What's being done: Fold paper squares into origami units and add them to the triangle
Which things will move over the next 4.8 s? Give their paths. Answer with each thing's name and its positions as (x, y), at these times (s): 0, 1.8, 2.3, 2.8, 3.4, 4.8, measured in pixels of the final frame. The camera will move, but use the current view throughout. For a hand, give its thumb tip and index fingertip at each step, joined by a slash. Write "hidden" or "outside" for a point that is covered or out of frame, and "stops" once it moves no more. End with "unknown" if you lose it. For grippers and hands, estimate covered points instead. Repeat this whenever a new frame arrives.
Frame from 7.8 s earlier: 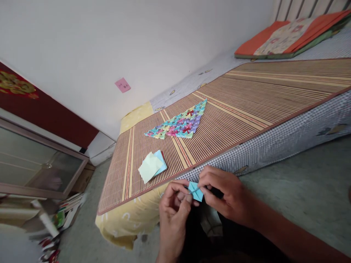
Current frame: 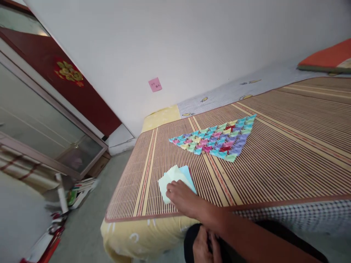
pale green paper square: (172, 180) (254, 254) outside outside outside (241, 256)
left hand: (209, 230)/(218, 233) outside/(217, 235) outside outside outside/(244, 241) (234, 237)/(218, 215)
right hand: (172, 200)/(171, 199) (302, 245)/(288, 235) outside/(274, 259) outside outside outside

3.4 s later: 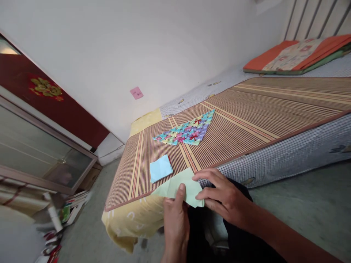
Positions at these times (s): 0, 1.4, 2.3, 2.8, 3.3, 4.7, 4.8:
pale green paper square: (185, 187) (184, 186) (188, 188) (189, 190) (189, 192) (197, 185) (199, 182)
left hand: (185, 183)/(188, 181) (182, 180)/(178, 174) (198, 188)/(194, 182) (199, 188)/(195, 184) (198, 187)/(192, 180) (189, 190)/(191, 199) (193, 190)/(195, 191)
right hand: (204, 196)/(198, 203) (209, 192)/(193, 191) (200, 186)/(209, 190) (202, 184)/(208, 188) (202, 186)/(209, 190) (207, 183)/(221, 195) (207, 182)/(218, 193)

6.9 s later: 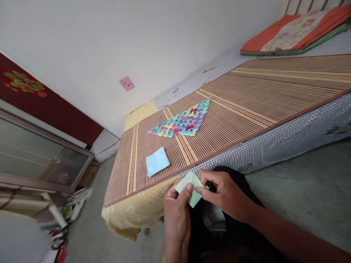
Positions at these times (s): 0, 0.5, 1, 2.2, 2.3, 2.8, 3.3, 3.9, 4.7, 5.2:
pale green paper square: (191, 187) (194, 188) (195, 190) (201, 193) (202, 193) (200, 191) (194, 188) (205, 194) (200, 186) (199, 184)
left hand: (191, 184)/(189, 178) (196, 182)/(196, 180) (197, 183)/(194, 188) (200, 184)/(200, 187) (202, 185)/(200, 189) (199, 184)/(198, 189) (191, 181)/(190, 183) (203, 184)/(202, 194) (205, 187)/(203, 183) (208, 188)/(205, 184)
right hand: (198, 187)/(211, 191) (202, 187)/(213, 192) (200, 182)/(207, 188) (199, 182)/(202, 182) (199, 181)/(205, 186) (200, 172)/(204, 183) (195, 182)/(200, 184) (202, 183)/(203, 184) (209, 167)/(204, 168) (213, 181)/(208, 181)

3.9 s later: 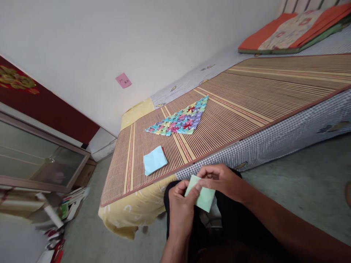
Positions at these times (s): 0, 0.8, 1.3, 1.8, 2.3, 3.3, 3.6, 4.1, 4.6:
pale green paper square: (201, 193) (196, 184) (195, 183) (198, 184) (197, 183) (188, 179) (188, 179) (191, 180) (195, 182)
left hand: (199, 183)/(198, 192) (201, 186)/(199, 182) (203, 186)/(201, 182) (204, 187)/(204, 187) (204, 184)/(199, 176) (195, 179)/(187, 172) (194, 181)/(187, 172) (196, 181)/(190, 173) (196, 184)/(200, 182)
right hand: (198, 181)/(199, 182) (205, 166)/(200, 167) (209, 180)/(203, 180) (209, 185)/(202, 180) (205, 185)/(201, 190) (206, 180)/(200, 177) (198, 170)/(200, 175) (196, 177)/(196, 176) (195, 179)/(202, 184)

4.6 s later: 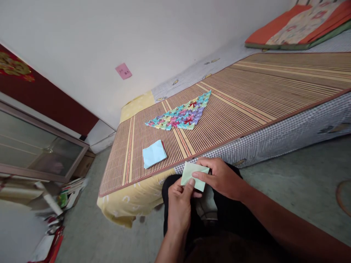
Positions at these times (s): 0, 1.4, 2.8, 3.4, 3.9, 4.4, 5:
pale green paper square: (195, 176) (183, 171) (192, 174) (189, 173) (189, 175) (191, 178) (192, 180)
left hand: (196, 178)/(199, 176) (185, 171)/(181, 170) (194, 181)/(191, 180) (181, 178)/(184, 171) (188, 176)/(190, 176) (189, 175)/(190, 178) (186, 176)/(185, 181)
right hand: (194, 173)/(201, 179) (191, 177)/(197, 181) (194, 174)/(194, 178) (194, 175)/(199, 181) (193, 176)/(198, 183) (191, 179)/(198, 186) (199, 168)/(197, 161)

